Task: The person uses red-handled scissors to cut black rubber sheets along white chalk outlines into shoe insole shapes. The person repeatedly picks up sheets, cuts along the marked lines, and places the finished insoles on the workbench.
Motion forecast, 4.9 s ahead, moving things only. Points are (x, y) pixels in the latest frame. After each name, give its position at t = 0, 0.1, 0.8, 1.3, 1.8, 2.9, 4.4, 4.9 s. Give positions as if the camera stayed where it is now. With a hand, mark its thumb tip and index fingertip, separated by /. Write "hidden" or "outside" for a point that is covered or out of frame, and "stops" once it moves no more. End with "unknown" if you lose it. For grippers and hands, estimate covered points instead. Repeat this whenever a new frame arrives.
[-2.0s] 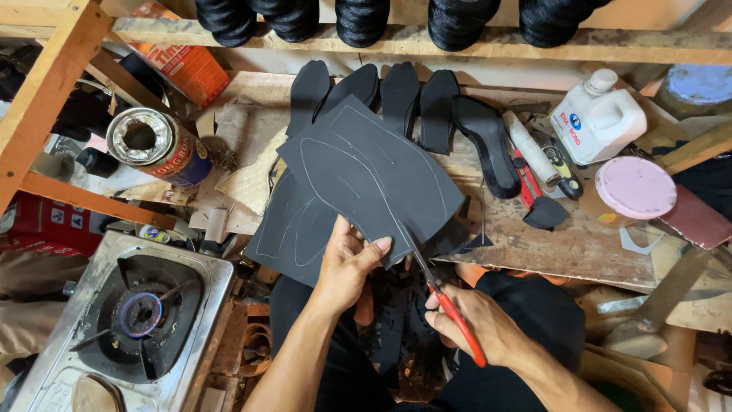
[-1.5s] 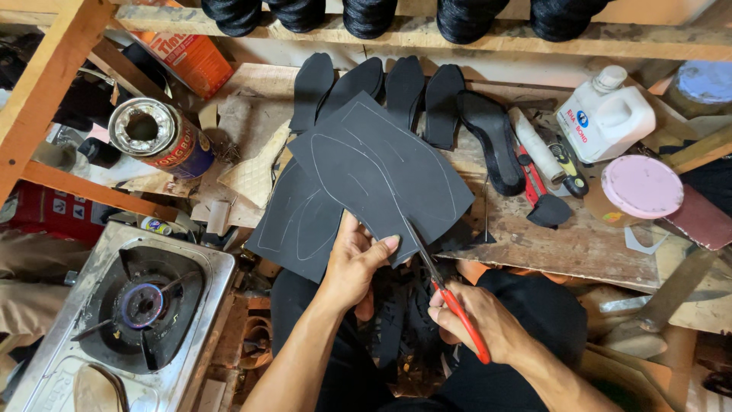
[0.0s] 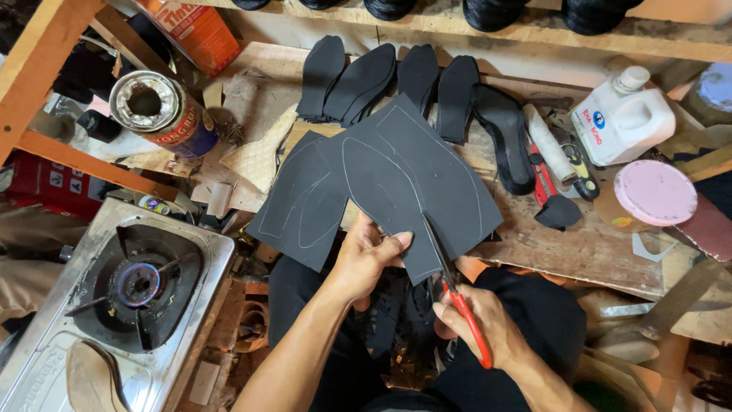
black rubber sheet with chalk insole outline: (398, 188) (399, 188) (396, 194) (406, 212) (405, 218) (403, 234) (402, 261) (400, 271)
black rubber offcut with chalk outline: hidden hidden hidden hidden hidden (462, 210) (461, 228) (456, 230)
left hand: (406, 236)/(399, 199) (408, 237)/(400, 200) (396, 224)/(384, 191) (408, 239)/(404, 217) (402, 229)/(399, 206) (397, 232)/(384, 198) (399, 241)/(396, 206) (400, 250)/(399, 216)
right hand: (440, 308)/(447, 318) (440, 309)/(450, 319) (442, 313)/(451, 329) (433, 306)/(438, 310) (437, 308)/(440, 316) (428, 301)/(435, 312) (445, 319)/(455, 333) (434, 306)/(443, 317)

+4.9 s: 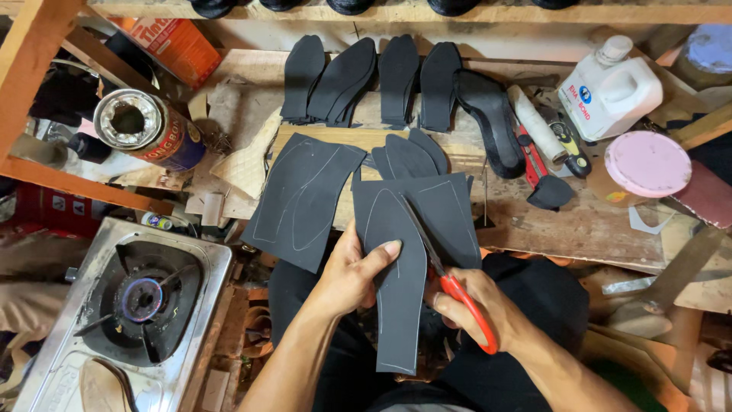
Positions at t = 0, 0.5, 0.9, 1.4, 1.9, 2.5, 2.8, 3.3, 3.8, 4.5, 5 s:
red-handled scissors: (446, 280) (444, 270) (434, 256) (387, 215) (399, 211) (433, 272) (435, 277) (439, 282) (434, 277) (433, 274) (449, 288)
black rubber sheet with chalk insole outline: (397, 265) (393, 263) (388, 256) (351, 230) (349, 235) (390, 273) (389, 278) (389, 281) (388, 288) (381, 298) (360, 306)
black rubber offcut with chalk outline: (447, 220) (436, 213) (430, 204) (387, 188) (375, 188) stops
left hand: (395, 244)/(392, 211) (395, 242)/(393, 211) (388, 238)/(389, 206) (348, 212)/(346, 187) (337, 204)/(339, 190) (392, 242)/(392, 213) (390, 245)/(390, 217) (391, 249)/(394, 222) (393, 257)/(397, 226) (391, 266)/(398, 241) (382, 286)/(396, 263)
right hand: (435, 297)/(445, 307) (434, 289)/(443, 298) (428, 277)/(432, 280) (383, 237)/(392, 236) (388, 232)/(405, 245) (420, 288)/(423, 287) (420, 292)/(428, 296) (425, 298)/(426, 301) (420, 295)/(417, 291) (423, 297)/(416, 288) (452, 316)/(457, 312)

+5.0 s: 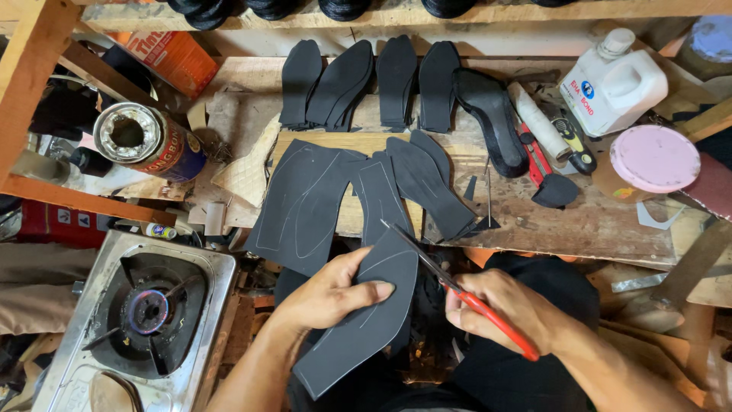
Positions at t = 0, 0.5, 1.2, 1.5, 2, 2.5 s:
red-handled scissors: (455, 291) (450, 265) (436, 269) (442, 281) (451, 300) (442, 295)
black rubber sheet with chalk insole outline: (366, 311) (359, 266) (343, 259) (341, 256) (340, 233) (337, 239)
left hand: (387, 291)/(401, 267) (421, 278)/(423, 247) (389, 245)/(384, 228) (390, 247)/(386, 230) (381, 246)/(381, 231) (392, 254)/(389, 240)
right hand: (459, 319)/(465, 314) (433, 285)/(445, 297) (418, 292)/(422, 294) (431, 304)/(435, 309) (444, 327)/(454, 337) (432, 319)/(432, 322)

